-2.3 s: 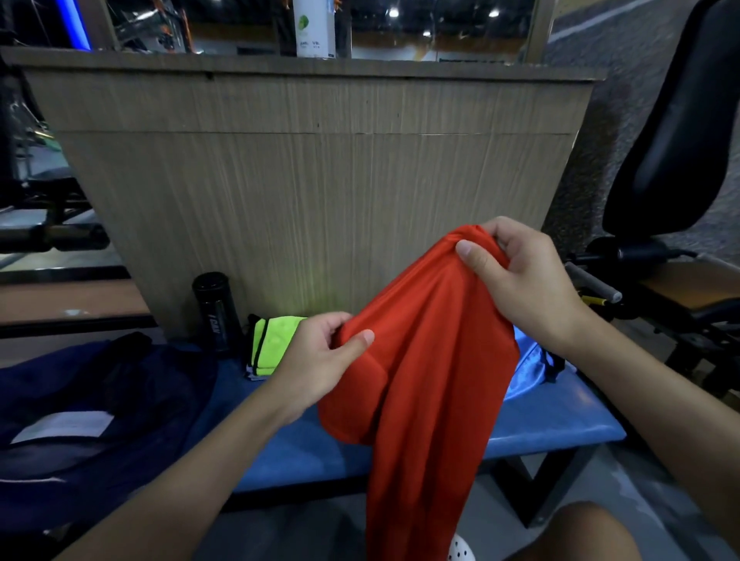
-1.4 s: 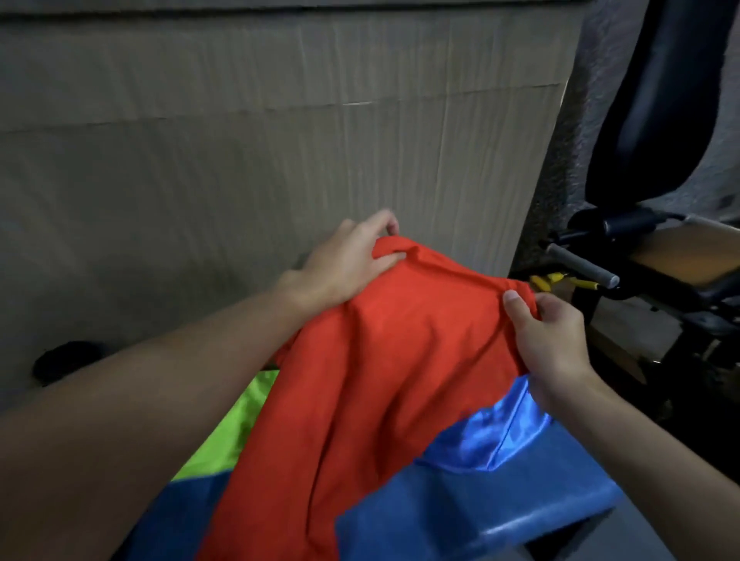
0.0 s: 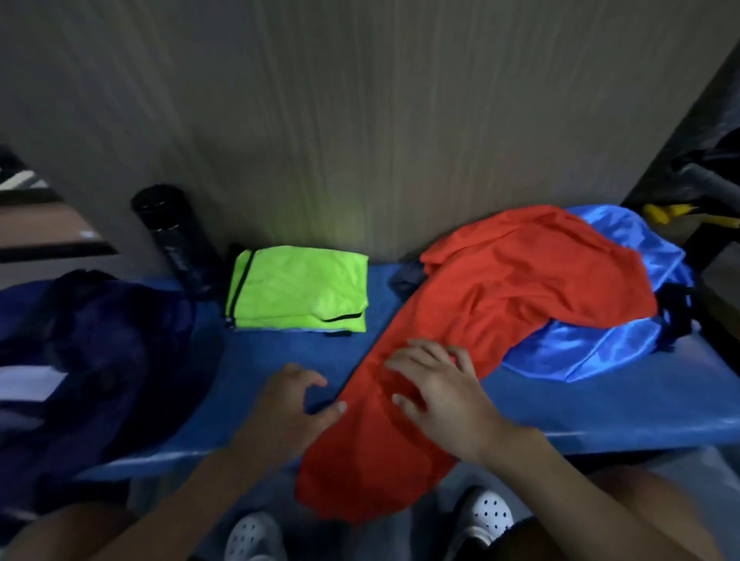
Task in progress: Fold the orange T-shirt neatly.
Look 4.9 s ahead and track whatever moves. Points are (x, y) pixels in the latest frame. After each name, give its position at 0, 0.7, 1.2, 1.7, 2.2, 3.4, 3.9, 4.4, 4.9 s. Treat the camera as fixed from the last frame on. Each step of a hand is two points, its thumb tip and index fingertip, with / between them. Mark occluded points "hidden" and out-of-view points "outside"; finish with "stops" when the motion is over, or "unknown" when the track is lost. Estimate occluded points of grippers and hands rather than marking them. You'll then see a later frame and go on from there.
orange T-shirt: (474, 318) (447, 318) (437, 327) (433, 326) (430, 326) (415, 331) (419, 326) (409, 327) (412, 330)
left hand: (345, 403)/(327, 391) (300, 378)/(283, 350) (275, 380)/(278, 378) (263, 398)/(264, 409) (272, 413)/(273, 417) (254, 377)/(253, 377) (267, 398)/(261, 381) (240, 366)/(236, 366) (248, 371)/(237, 391)
right hand: (392, 395)/(380, 364) (347, 344)/(350, 332) (307, 396)/(303, 345) (311, 419)/(313, 408) (312, 427)/(307, 412) (295, 382)/(298, 381) (303, 424)/(295, 420) (296, 414)/(289, 417) (285, 417)/(272, 425)

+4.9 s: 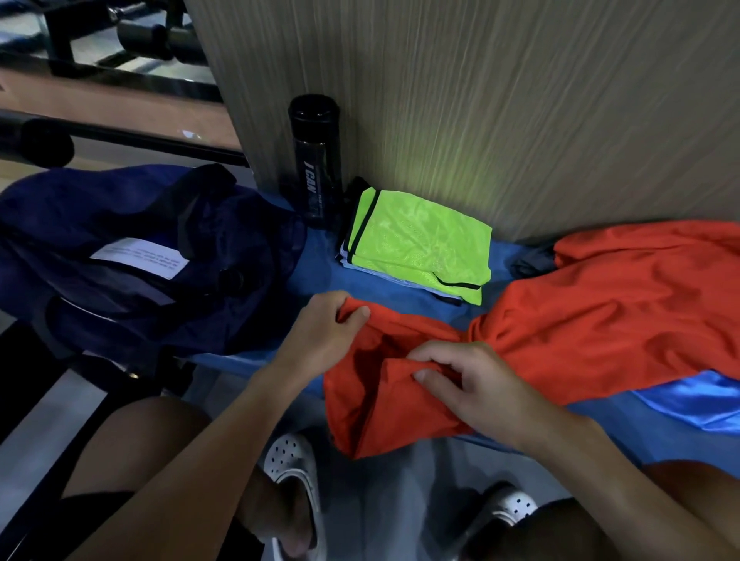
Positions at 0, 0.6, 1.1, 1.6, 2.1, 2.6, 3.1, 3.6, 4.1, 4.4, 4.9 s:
orange T-shirt: (578, 324) (577, 325) (573, 324) (561, 325) (550, 322) (558, 331) (556, 347) (539, 385) (525, 375) (515, 371) (524, 382)
left hand: (365, 310)/(351, 325) (368, 316)/(347, 337) (355, 283)/(368, 276) (347, 258)/(345, 240) (327, 268)/(326, 253) (388, 351)/(384, 307) (382, 358)/(376, 301) (393, 298)/(394, 298) (385, 275)/(383, 277) (391, 311)/(385, 301) (394, 351)/(391, 311)
right hand: (414, 369)/(401, 372) (410, 359)/(402, 364) (416, 332)/(412, 343) (383, 276)/(377, 277) (384, 279)/(385, 245) (462, 362)/(495, 356) (489, 380)/(520, 373) (514, 324)/(514, 319) (540, 322)/(542, 316) (528, 335)/(540, 314) (543, 380)/(573, 360)

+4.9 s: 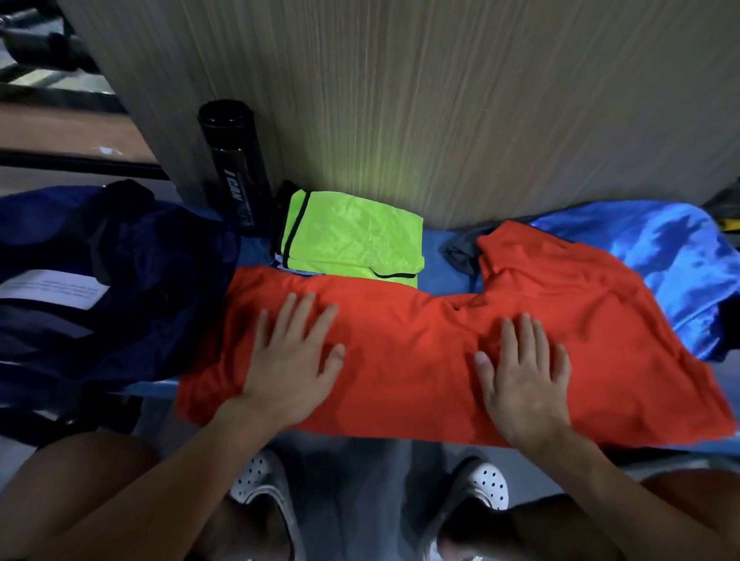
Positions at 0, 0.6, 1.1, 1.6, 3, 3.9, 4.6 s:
orange T-shirt: (462, 359) (473, 365) (485, 359) (487, 355) (515, 355) (513, 343) (511, 347)
left hand: (338, 349)/(333, 310) (500, 269)/(484, 257) (503, 252)/(509, 243) (514, 235)/(540, 224) (587, 241)/(594, 233) (608, 220)/(624, 190) (561, 267)/(569, 243)
right hand: (479, 354)/(505, 331) (581, 290)/(596, 277) (576, 254)/(584, 245) (626, 238)/(628, 223) (633, 275)/(636, 278) (607, 225)/(608, 219) (636, 245)/(639, 246)

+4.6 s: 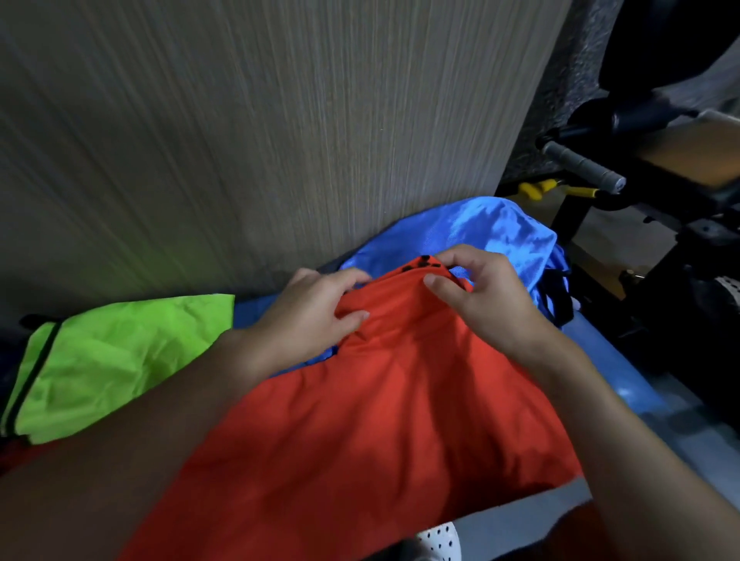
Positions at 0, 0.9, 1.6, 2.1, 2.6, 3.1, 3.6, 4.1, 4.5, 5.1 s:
orange T-shirt: (335, 440) (349, 485) (380, 463) (298, 518) (235, 531) (229, 533) (207, 500) (224, 513) (171, 543) outside
left hand: (369, 315)/(373, 283) (440, 399)/(432, 379) (494, 350)/(498, 344) (388, 374)/(401, 371) (305, 403)/(317, 392) (339, 409)/(337, 379) (340, 442)/(337, 379) (149, 507)/(164, 467) outside outside
right hand: (420, 274)/(421, 276) (468, 417)/(473, 402) (544, 395)/(571, 409) (452, 487)/(481, 489) (319, 514)/(337, 506) (366, 434)/(388, 402) (390, 392)/(405, 345) (260, 441)/(271, 395) outside outside

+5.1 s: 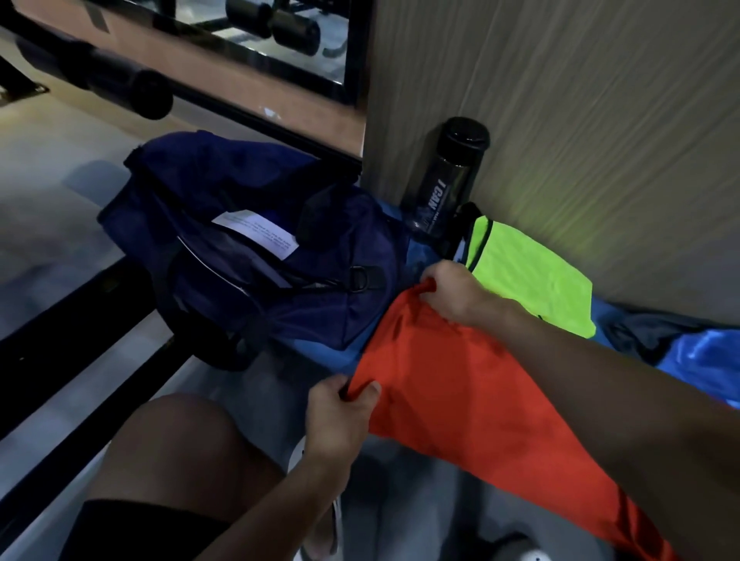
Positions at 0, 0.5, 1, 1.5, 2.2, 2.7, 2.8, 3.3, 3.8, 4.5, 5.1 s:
orange T-shirt: (491, 411) (604, 445) (622, 452) (615, 453) (605, 468) (629, 470) (635, 461) outside (691, 440) (691, 485) (640, 484)
left hand: (374, 380)/(374, 385) (493, 418)/(489, 421) (641, 472)/(624, 456) (621, 497)/(618, 430) (716, 454)/outside (734, 432)/outside outside outside (594, 370)/(621, 366) (704, 444)/(694, 413) (631, 472)/(598, 406)
right hand: (427, 294)/(422, 293) (538, 316)/(535, 310) (647, 386)/(621, 374) (623, 428)/(634, 392) (730, 550)/outside outside outside outside (723, 509)/(698, 504) outside (708, 501)/(713, 468)

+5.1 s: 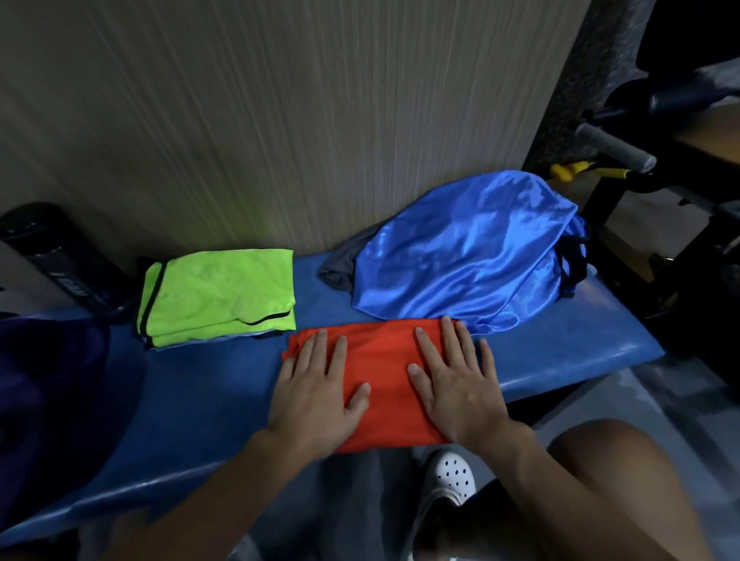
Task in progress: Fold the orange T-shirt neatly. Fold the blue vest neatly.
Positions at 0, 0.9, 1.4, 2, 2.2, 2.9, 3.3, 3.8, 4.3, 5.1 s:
orange T-shirt: (387, 384) (366, 395) (370, 394) (262, 303) (224, 274) (230, 289) (210, 290) (204, 285) stops
shiny blue vest: (474, 251) (474, 251) (474, 251) (474, 251) (474, 251) (474, 251) (474, 251) (478, 261) (464, 272) (391, 418)
left hand: (362, 387)/(335, 348) (320, 389)/(303, 353) (332, 406)/(301, 338) (208, 301)/(178, 239) (161, 255)/(138, 213) (206, 291)/(201, 261) (268, 272)/(269, 260) (411, 319)/(409, 299) (375, 265)/(374, 274) (253, 332)/(279, 329)
right hand: (412, 365)/(422, 331) (402, 360)/(439, 309) (420, 363)/(433, 302) (312, 272)/(334, 207) (262, 250)/(285, 200) (231, 291)/(239, 263) (333, 297)/(344, 280) (467, 361)/(455, 343) (449, 301)/(453, 300) (271, 265)/(292, 295)

